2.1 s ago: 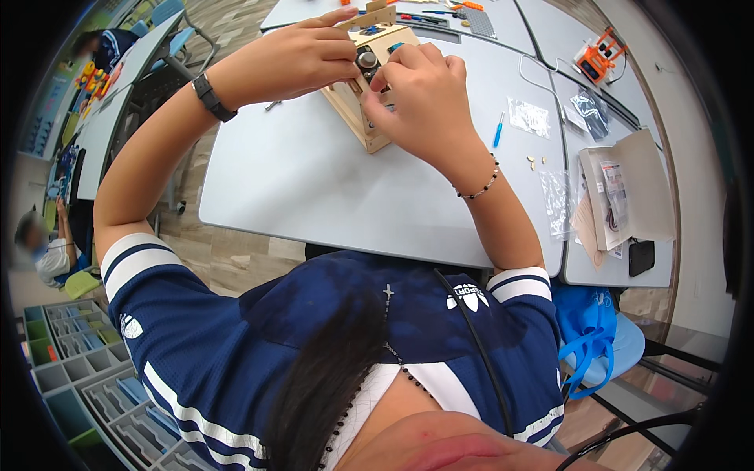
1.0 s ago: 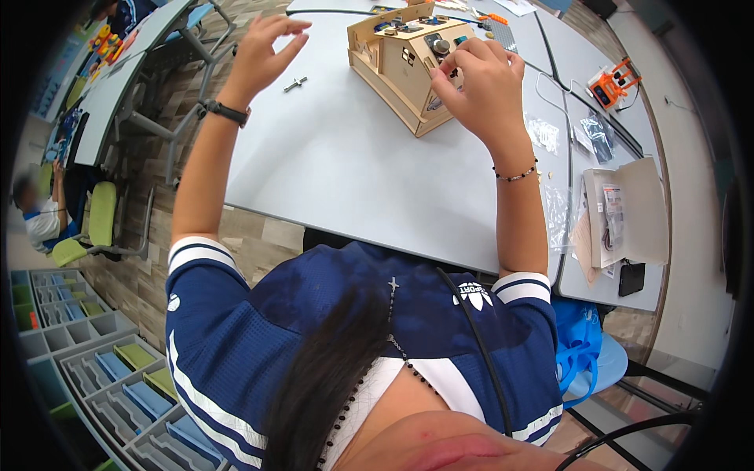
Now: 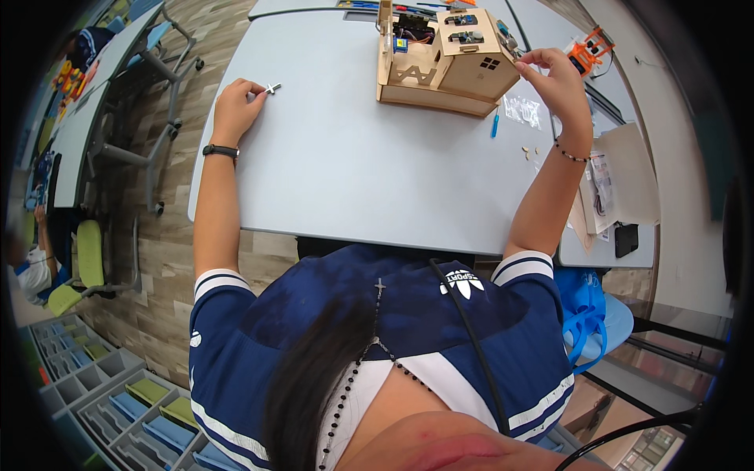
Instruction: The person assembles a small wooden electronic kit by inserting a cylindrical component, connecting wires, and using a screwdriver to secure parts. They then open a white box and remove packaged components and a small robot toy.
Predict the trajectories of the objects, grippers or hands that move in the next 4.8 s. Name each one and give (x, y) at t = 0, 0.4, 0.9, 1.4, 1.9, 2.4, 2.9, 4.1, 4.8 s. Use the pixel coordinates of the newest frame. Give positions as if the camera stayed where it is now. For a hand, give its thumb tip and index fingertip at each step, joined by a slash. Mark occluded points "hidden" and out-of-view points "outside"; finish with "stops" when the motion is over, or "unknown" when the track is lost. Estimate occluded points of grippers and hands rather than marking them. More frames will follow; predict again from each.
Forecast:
wooden model house with electronics: (442, 61) (436, 60) (437, 58) (439, 57) (435, 57) (426, 64) stops
small metal cross wrench: (271, 89) (267, 86) (270, 87) (275, 95) (284, 96) (283, 98) (282, 97) (281, 101) (275, 108)
left hand: (263, 93)/(260, 92) (260, 90)/(257, 88) (259, 82)/(262, 82) (270, 86)/(272, 88) (277, 90)/(274, 91) (273, 92)/(271, 91) (271, 94)/(269, 92) (266, 106)/(267, 102) (258, 111)/(259, 106)
right hand: (516, 63)/(523, 58) (457, 57)/(497, 16) (461, 62)/(483, 21) (468, 56)/(492, 16) (446, 49)/(475, 27) (465, 56)/(476, 31) (488, 39)/(484, 33) (486, 49)/(486, 43) (487, 56)/(486, 47)

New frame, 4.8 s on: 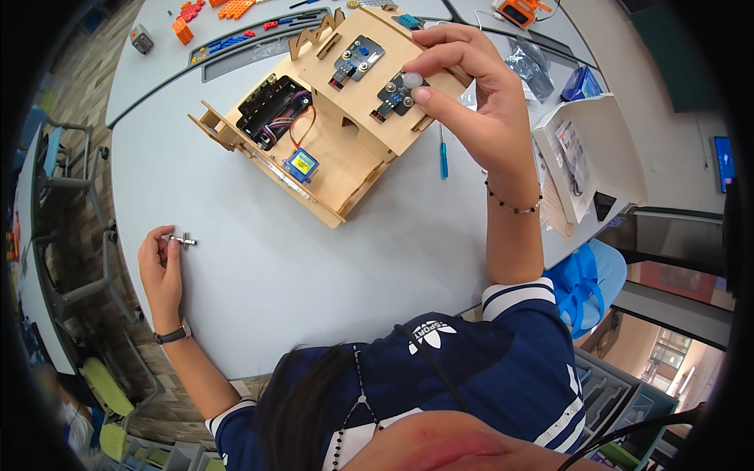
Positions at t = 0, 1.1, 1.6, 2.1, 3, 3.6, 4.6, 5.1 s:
wooden model house with electronics: (330, 115) (327, 112) (323, 104) (318, 115) (347, 175) stops
left hand: (172, 239)/(170, 230) (169, 227)/(166, 219) (191, 161)/(185, 130) (184, 169)/(226, 150) (400, 298)/(401, 259) (383, 309)/(399, 289) stops
right hand: (420, 91)/(415, 74) (390, 124)/(425, 18) (376, 115)/(406, 13) (383, 110)/outside (452, 97)/(449, 39) (398, 233)/(406, 212) (388, 223)/(395, 208) (432, 247)/(438, 219)

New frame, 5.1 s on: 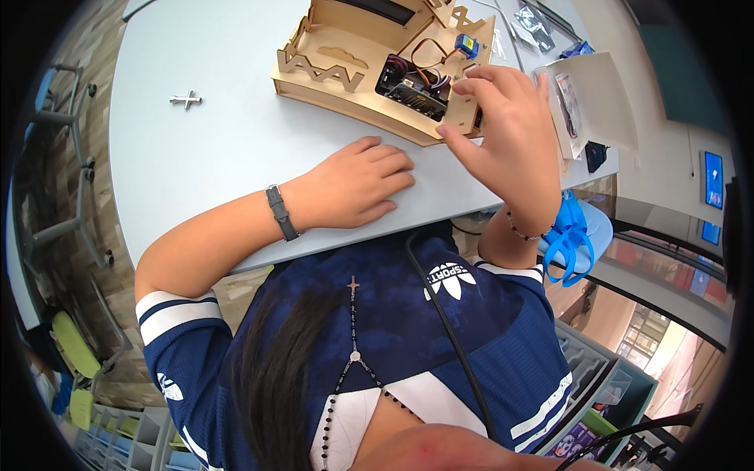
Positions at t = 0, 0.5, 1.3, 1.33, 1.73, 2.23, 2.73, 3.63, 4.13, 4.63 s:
white cardboard box with lid: (586, 104) (586, 104) (586, 104) (586, 104) (586, 104) (570, 106) (558, 102) stops
left hand: (390, 205)/(409, 181) (385, 203)/(407, 179) (376, 205)/(399, 183) (376, 206)/(400, 184) (375, 201)/(397, 178) (364, 196)/(388, 171) (347, 191)/(367, 165) (339, 192)/(345, 167) (339, 193)/(354, 160) (336, 189)/(351, 152)
right hand: (456, 123)/(465, 91) (441, 110)/(445, 101) (459, 114)/(461, 79) (473, 116)/(481, 74) (539, 152)/(551, 136) (621, 143)/(634, 148) (560, 158)/(571, 140) (551, 163)/(564, 148) stops

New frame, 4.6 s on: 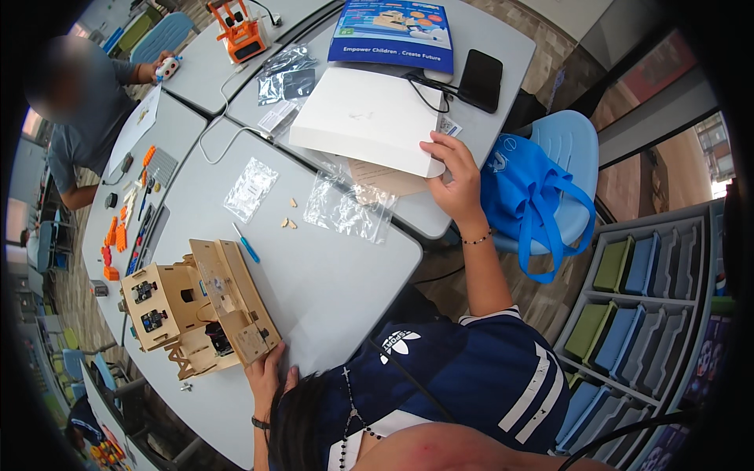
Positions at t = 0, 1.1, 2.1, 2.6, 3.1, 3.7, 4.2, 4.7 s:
white cardboard box with lid: (368, 120) (368, 121) (359, 124) (362, 137) (386, 140) (393, 136) (376, 138) (369, 116)
left hand: (293, 370)/(279, 347) (290, 365)/(278, 343) (290, 366)/(278, 344) (290, 354)/(278, 330) (261, 363)/(257, 352) (256, 332)/(251, 317) (288, 352)/(293, 338) (285, 343)/(284, 324)
right hand: (436, 171)/(424, 147) (436, 170)/(424, 147) (437, 169)/(422, 144) (435, 154)/(428, 129) (430, 147)/(422, 124) (428, 142)/(418, 120) (425, 144)/(420, 120) (437, 78)/(439, 66)

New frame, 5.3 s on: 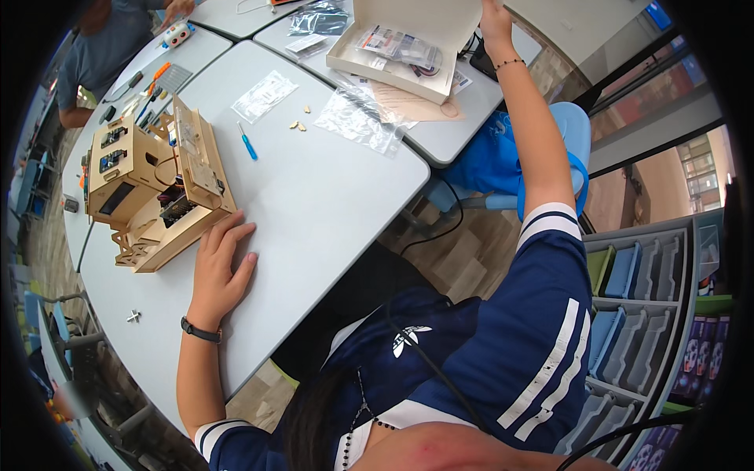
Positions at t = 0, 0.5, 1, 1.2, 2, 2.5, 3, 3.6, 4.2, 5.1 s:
white cardboard box with lid: (401, 47) (413, 86) (409, 119) (390, 152) (256, 276) (224, 315) (210, 329) (196, 317) (216, 278) (230, 287)
printed leaflet in plastic sleeve: (401, 49) (401, 49) (401, 49) (401, 49) (401, 49) (401, 49) (401, 49) (401, 49) (401, 49) (233, 259)
small clear plastic bag: (264, 97) (264, 97) (264, 97) (264, 97) (264, 97) (263, 104) (281, 106) (283, 95) (288, 99) (275, 89)
left hand: (249, 257)/(250, 228) (246, 257)/(247, 228) (254, 259)/(252, 229) (259, 251)/(248, 213) (189, 314)/(187, 295) (151, 345)/(148, 327) (149, 358)/(145, 341) (142, 348)/(141, 332) (145, 325)/(149, 307) (149, 315)/(152, 294)
right hand: outside outside outside outside (276, 163)/(259, 166) (282, 95)/(297, 80) (299, 96)/(309, 87) (302, 59)/(308, 61) (294, 92)/(287, 90) (246, 284)/(221, 278)

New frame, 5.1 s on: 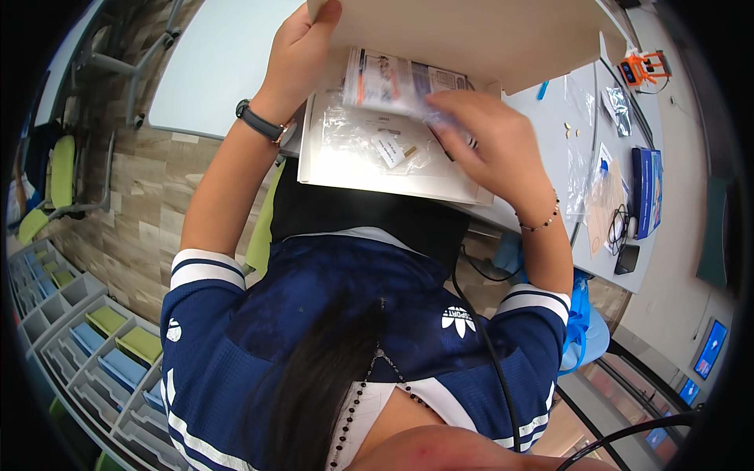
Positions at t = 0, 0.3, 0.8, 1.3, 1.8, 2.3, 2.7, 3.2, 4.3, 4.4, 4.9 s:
white cardboard box with lid: (406, 100) (404, 98) (405, 100) (402, 99) (388, 61) (370, 56) (383, 54) (386, 58) (385, 64) stops
printed leaflet in plastic sleeve: (403, 87) (436, 47) (424, 48) (396, 107) (386, 97) stops
larger clear zip bag: (577, 179) (577, 179) (577, 179) (577, 179) (577, 179) (576, 183) (566, 190) (584, 180) (589, 195) stops
small labelled bag of brass parts: (392, 148) (392, 148) (392, 148) (399, 163) (463, 137) stops
left hand: (329, 7)/(346, 5) (326, 6)/(348, 8) (320, 7)/(337, 6) (326, 7)/(344, 7) (306, 2)/(314, 1) outside/(306, 1) (298, 1)/(311, 0) (309, 2)/outside (311, 2)/(329, 3) (310, 4)/(327, 4) (308, 4)/(322, 2)
right hand: (444, 125)/(441, 95) (488, 80)/(489, 59) (485, 86)/(482, 62) (434, 162)/(430, 124) (571, 175)/(593, 171) (572, 191)/(594, 185) (570, 198)/(581, 195) (599, 195)/(600, 188) (562, 58)/(574, 41) (561, 56)/(571, 40) (559, 47)/(559, 41)

